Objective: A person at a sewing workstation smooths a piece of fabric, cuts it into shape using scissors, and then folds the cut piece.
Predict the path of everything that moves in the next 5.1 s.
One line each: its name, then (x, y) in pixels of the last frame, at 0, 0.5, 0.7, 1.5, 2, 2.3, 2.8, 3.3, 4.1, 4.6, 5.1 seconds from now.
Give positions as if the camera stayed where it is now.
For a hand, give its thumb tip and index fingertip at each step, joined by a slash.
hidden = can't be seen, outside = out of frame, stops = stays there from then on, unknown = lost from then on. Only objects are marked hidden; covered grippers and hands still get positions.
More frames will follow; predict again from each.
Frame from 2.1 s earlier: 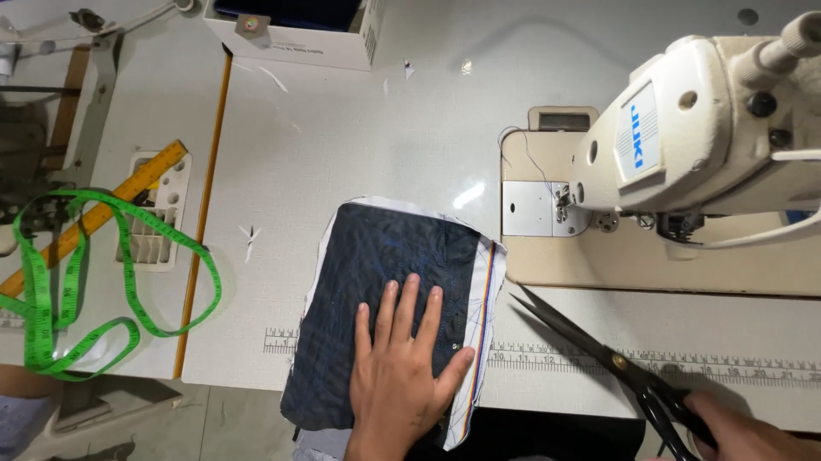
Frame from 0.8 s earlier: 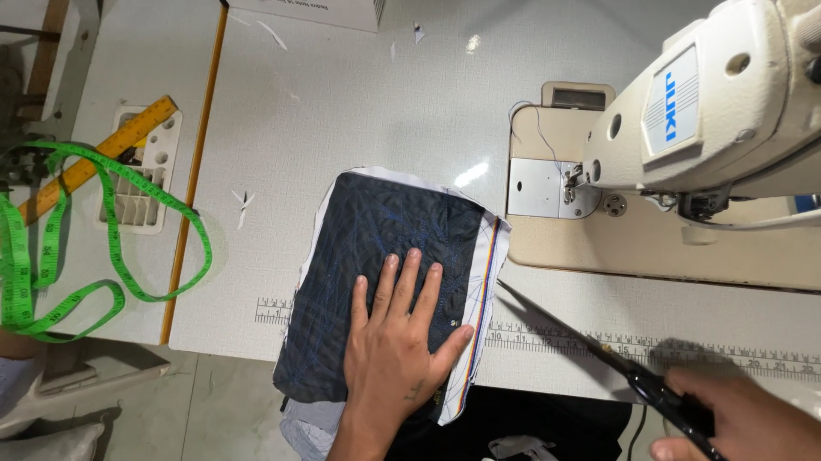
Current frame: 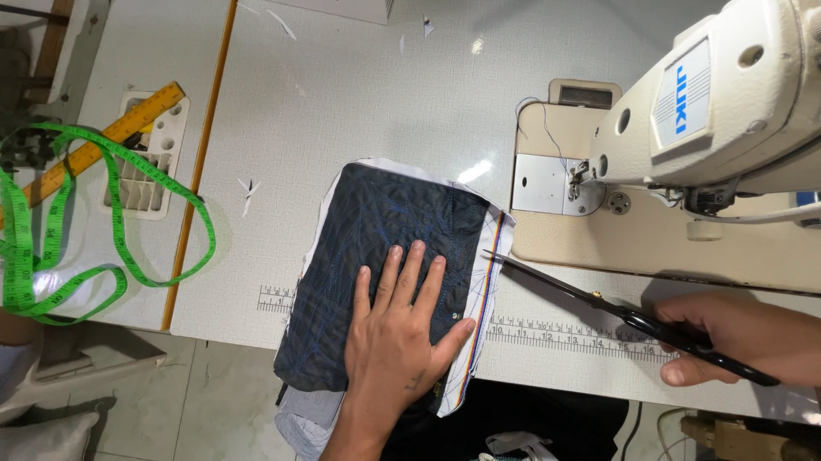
large black tailor's scissors: (612, 307) (615, 304) (615, 302) (493, 184) (407, 109) stops
navy and white quilted fabric piece: (394, 279) (393, 279) (393, 281) (435, 323) (428, 301) (420, 307) (434, 289) (436, 286) (445, 274) stops
left hand: (473, 322)/(442, 257) (474, 321)/(442, 258) (473, 315)/(439, 253) (472, 400)/(483, 380) (474, 368)/(476, 365) (472, 325)/(472, 330) (372, 332)/(366, 286) (403, 385)/(375, 324) (379, 304)/(370, 261) (394, 307)/(372, 259) (374, 286)/(374, 270)
right hand: (654, 372)/(687, 356) (658, 365)/(684, 355) (655, 358)/(684, 352) (508, 274)/(526, 234) (440, 171)/(449, 122) (487, 302)/(472, 254) (512, 269)/(508, 233) (520, 269)/(508, 248) (517, 230)/(511, 199) (495, 211)/(494, 200) (509, 225)/(497, 189)

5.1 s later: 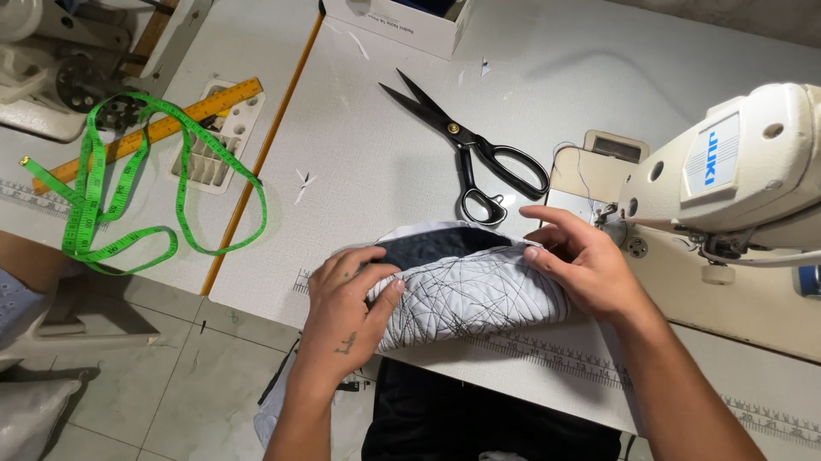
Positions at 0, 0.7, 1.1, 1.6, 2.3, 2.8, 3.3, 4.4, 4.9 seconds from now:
navy and white quilted fabric piece: (464, 287) (459, 295) (465, 292) (464, 282) (479, 286) (490, 303) (499, 320) (516, 321) (514, 316)
left hand: (400, 286)/(400, 273) (396, 296)/(386, 276) (367, 281)/(377, 294) (396, 288)/(390, 270) (401, 296)/(389, 272) (419, 331)/(426, 313) (443, 348)/(450, 342) (458, 328)/(421, 354) (458, 328)/(448, 343)
right hand: (529, 253)/(522, 219) (537, 269)/(522, 260) (565, 287)/(542, 274) (561, 262)/(561, 241) (546, 291)/(539, 270) (557, 314)/(537, 294) (562, 321)/(542, 310) (569, 330)/(552, 321) (563, 317)/(553, 311)

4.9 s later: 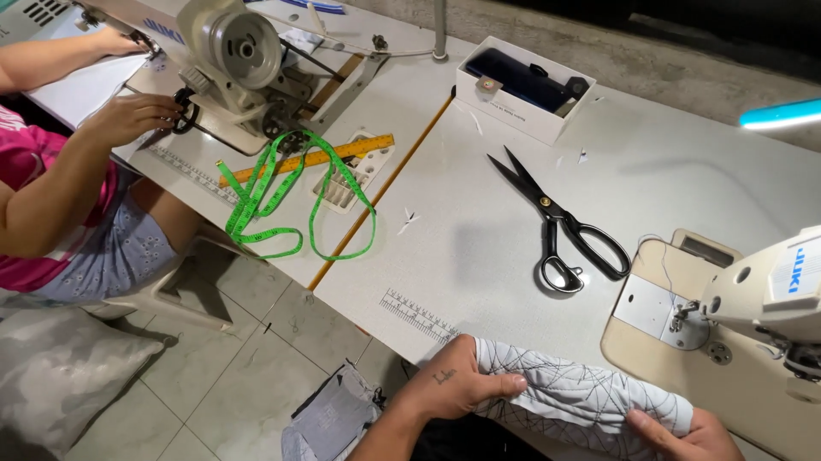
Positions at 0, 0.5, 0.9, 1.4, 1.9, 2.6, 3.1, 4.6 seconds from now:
navy and white quilted fabric piece: (580, 394) (600, 423) (554, 406) (552, 415) (552, 410) (548, 408) (547, 407) (577, 406)
left hand: (526, 383)/(513, 395) (511, 420)/(507, 398) (471, 412)/(457, 414) (465, 437)/(466, 402) outside/(568, 373) (519, 457)/(555, 392) (492, 445)/(526, 391) (512, 404)/(522, 383)
right hand: (632, 416)/(620, 408) outside/(656, 427) outside outside outside/(581, 374) outside/(561, 383) outside/(570, 391) outside/(643, 408)

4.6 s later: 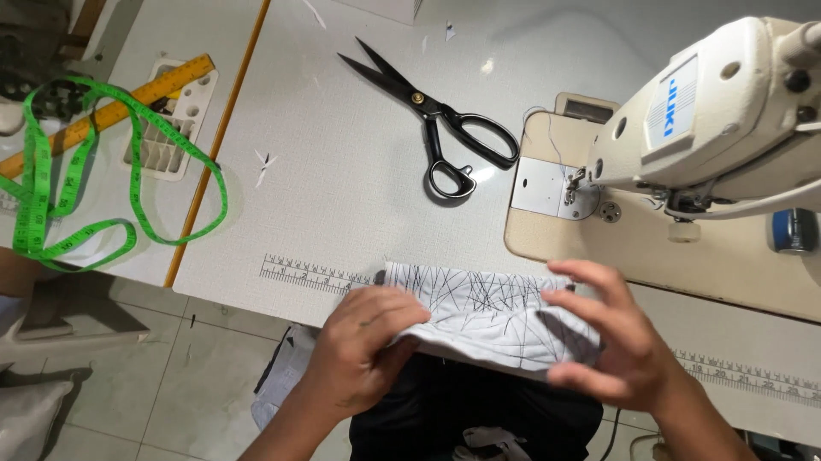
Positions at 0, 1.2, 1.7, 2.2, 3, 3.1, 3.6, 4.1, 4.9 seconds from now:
navy and white quilted fabric piece: (488, 318) (507, 309) (514, 306) (505, 279) (501, 277) (500, 275) (511, 321) (525, 329) (527, 335)
left hand: (421, 343)/(428, 316) (471, 394)/(471, 384) (456, 314)/(460, 283) (454, 273)/(449, 236) (457, 234)/(442, 211) (460, 245)/(444, 219) (460, 296)/(454, 288) (468, 324)/(458, 307) (460, 380)/(462, 375)
right hand: (552, 369)/(549, 296) (623, 370)/(597, 353) (610, 308)/(622, 272) (585, 268)/(589, 243) (575, 235)/(578, 226) (575, 236)/(578, 228) (587, 273)/(582, 255) (594, 277)/(594, 265) (604, 395)/(598, 370)

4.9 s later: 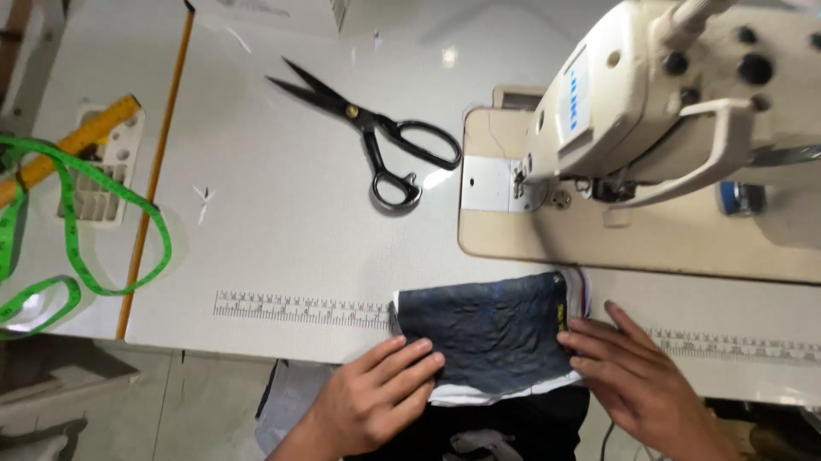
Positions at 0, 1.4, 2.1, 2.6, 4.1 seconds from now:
navy and white quilted fabric piece: (490, 334) (488, 312) (484, 273) (479, 268) (475, 257)
left hand: (425, 391)/(429, 385) (523, 325)/(502, 237) (515, 290)/(492, 203) (514, 284)/(490, 198) (426, 317)/(430, 306)
right hand: (575, 383)/(564, 360) (525, 284)/(523, 242) (507, 239)/(510, 201) (514, 258)/(519, 216) (506, 357)/(500, 321)

